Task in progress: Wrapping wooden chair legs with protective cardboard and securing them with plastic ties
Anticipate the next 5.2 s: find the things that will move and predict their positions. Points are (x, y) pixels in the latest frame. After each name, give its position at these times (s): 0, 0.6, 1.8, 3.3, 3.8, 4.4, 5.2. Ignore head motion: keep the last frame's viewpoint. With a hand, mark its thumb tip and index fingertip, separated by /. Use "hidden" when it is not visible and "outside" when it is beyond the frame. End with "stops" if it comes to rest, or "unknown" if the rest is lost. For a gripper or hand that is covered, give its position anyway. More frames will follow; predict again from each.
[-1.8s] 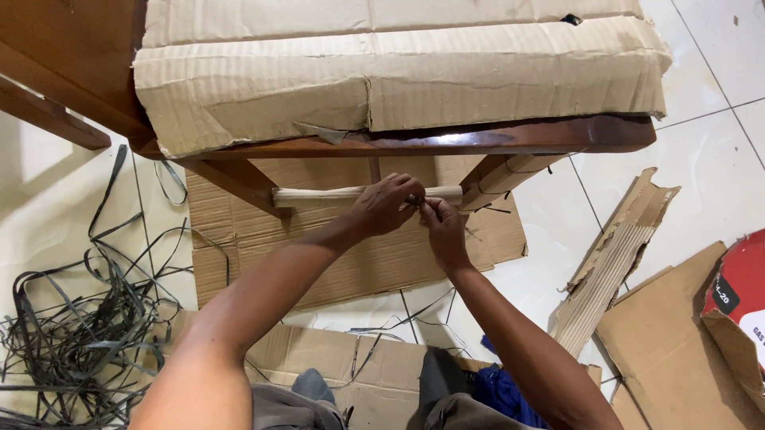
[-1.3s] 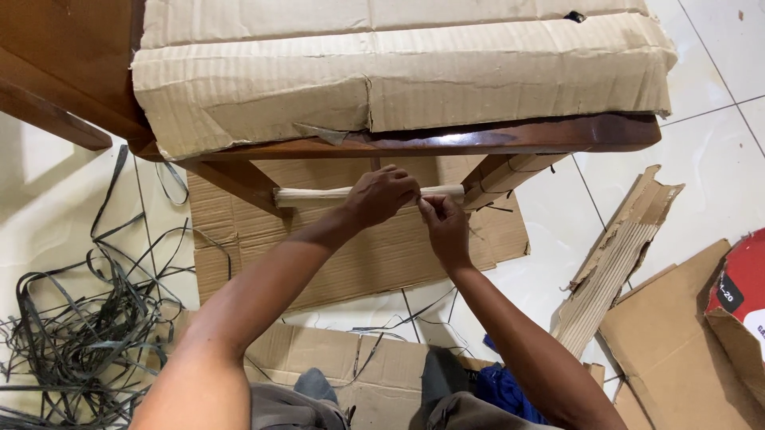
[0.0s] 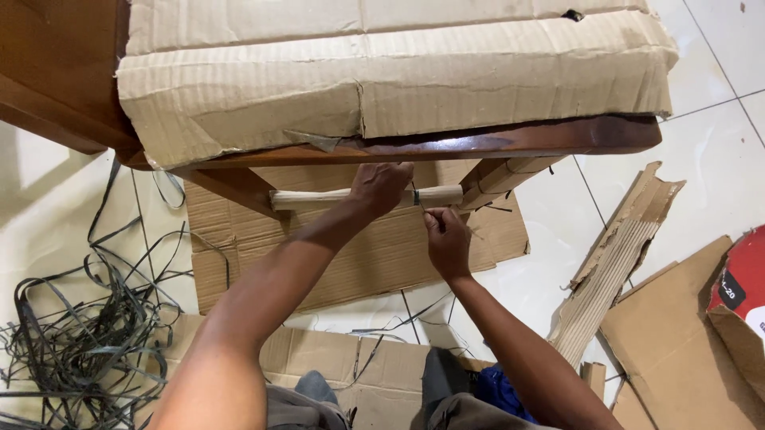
left hand: (401, 180)/(401, 182) (398, 198)/(395, 198) (415, 186)/(416, 182) (415, 196)/(411, 192) (413, 191)/(412, 190) (411, 197)/(412, 193) (412, 190)/(410, 188)
right hand: (426, 213)/(426, 214) (423, 211)/(424, 219) (414, 197)/(414, 197) (419, 198)/(420, 196) (420, 199)/(419, 194) (419, 199)/(418, 195) (424, 209)/(426, 212)

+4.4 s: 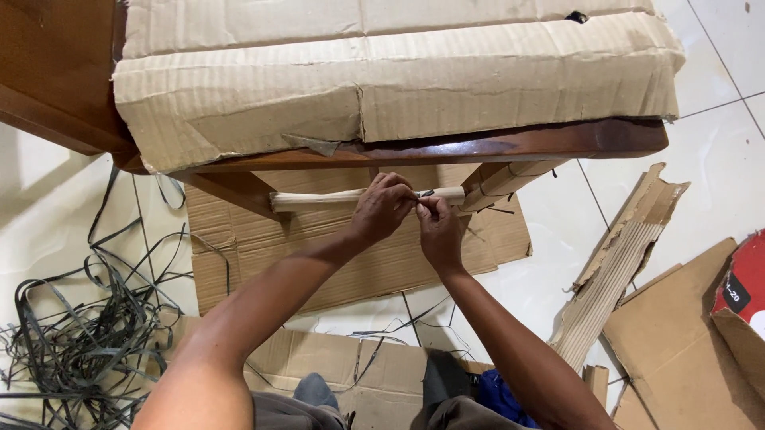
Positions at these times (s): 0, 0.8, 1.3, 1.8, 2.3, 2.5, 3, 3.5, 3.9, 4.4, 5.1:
short black plastic tie: (422, 197) (420, 202) (420, 206) (422, 206) (416, 201) (411, 212) stops
thin black plastic tie: (410, 322) (410, 322) (410, 322) (410, 322) (410, 322) (410, 322) (410, 322) (410, 322) (398, 333) (398, 273) (379, 212)
left hand: (410, 204)/(411, 200) (412, 197)/(410, 194) (413, 199)/(411, 197) (417, 197)/(412, 195) (416, 206)/(410, 188) (405, 214)/(407, 185) (352, 215)/(351, 170) (345, 212)/(345, 188) (330, 223)/(340, 184) (334, 219)/(347, 199) (359, 215)/(361, 215)
right hand: (418, 206)/(418, 202) (424, 216)/(426, 219) (423, 219)/(427, 226) (423, 221)/(427, 231) (428, 235)/(430, 240) (427, 238)/(431, 243) (404, 297)/(405, 297) (403, 313)/(409, 314) (404, 333)/(397, 321) (408, 277)/(406, 274) (405, 203)/(409, 199)

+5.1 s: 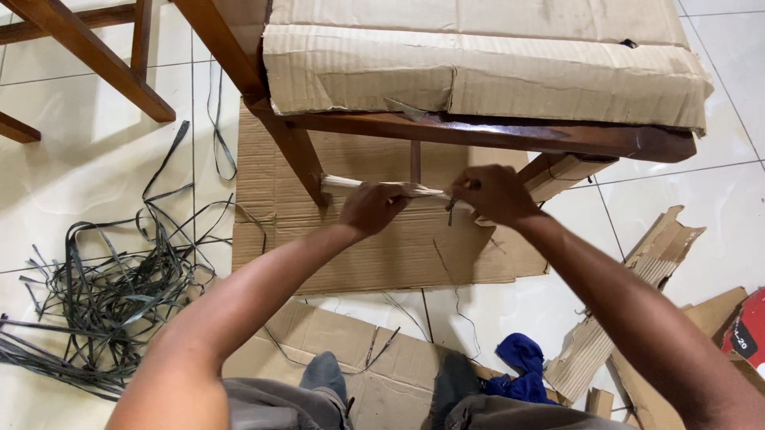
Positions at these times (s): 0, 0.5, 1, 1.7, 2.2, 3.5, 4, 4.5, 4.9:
thin black plastic tie: (430, 195) (424, 210) (427, 205) (423, 205) (427, 199) (440, 192) stops
left hand: (406, 200)/(407, 202) (421, 223)/(420, 217) (420, 214)/(419, 202) (418, 216)/(422, 216) (423, 211)/(425, 212) (433, 193)/(428, 192) (438, 187)/(433, 189) (435, 197)/(436, 198) (432, 196)/(430, 197)
right hand: (451, 193)/(453, 192) (448, 153)/(461, 167) (431, 186)/(430, 188) (440, 190)/(443, 193) (438, 191)/(439, 195) (445, 195)/(443, 194) (437, 199)/(434, 198) (439, 199)/(437, 205) (442, 195)/(448, 195)

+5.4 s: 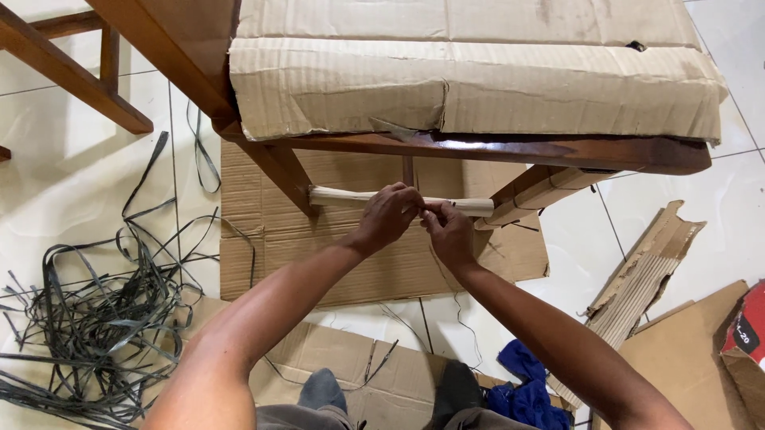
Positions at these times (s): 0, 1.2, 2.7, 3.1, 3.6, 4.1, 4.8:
left hand: (417, 207)/(418, 207) (416, 219)/(418, 212) (409, 187)/(412, 185) (417, 208)/(418, 207) (418, 206)/(418, 205) (394, 190)/(405, 186) (420, 206)/(416, 204)
right hand: (427, 212)/(423, 207) (427, 214)/(422, 220) (428, 228)/(426, 225) stops

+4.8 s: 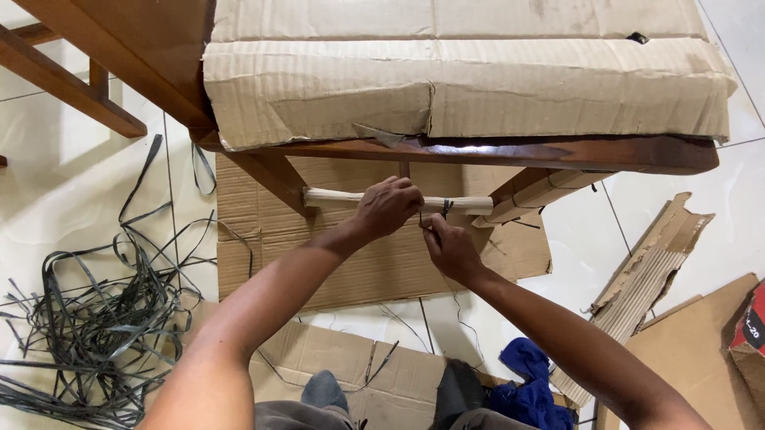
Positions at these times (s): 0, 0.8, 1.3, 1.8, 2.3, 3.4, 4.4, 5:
right hand: (425, 231)/(424, 226) (426, 221)/(428, 212) (420, 221)/(419, 214) (419, 222)/(416, 218) (421, 211)/(420, 213) (419, 217)/(421, 210) (421, 215)/(422, 214) (429, 237)/(433, 237)

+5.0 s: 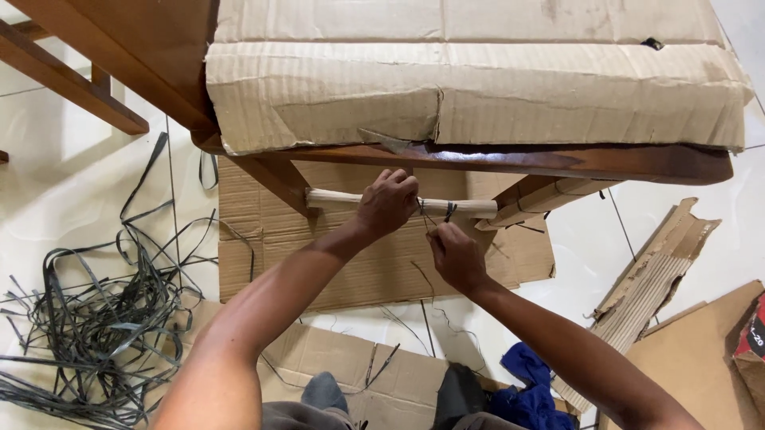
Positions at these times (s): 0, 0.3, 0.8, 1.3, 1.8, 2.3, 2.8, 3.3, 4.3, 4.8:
thin black plastic tie: (423, 210) (423, 212) (421, 208) (412, 220) stops
left hand: (413, 197)/(409, 194) (417, 206)/(411, 196) (417, 215)/(412, 190) (374, 242)/(383, 227) (321, 301)/(321, 291) (251, 367)/(248, 353) (215, 381)/(212, 373) (215, 353)/(210, 341) (188, 288)/(195, 270) (192, 285)/(196, 282)
right hand: (429, 238)/(434, 237) (435, 244)/(436, 243) (433, 267)/(435, 268) (430, 305)/(414, 284) (408, 296)/(399, 284) (333, 320)/(324, 309) (284, 329)/(275, 318) (266, 319)/(252, 310) (276, 340)/(242, 316) (256, 316)/(258, 303)

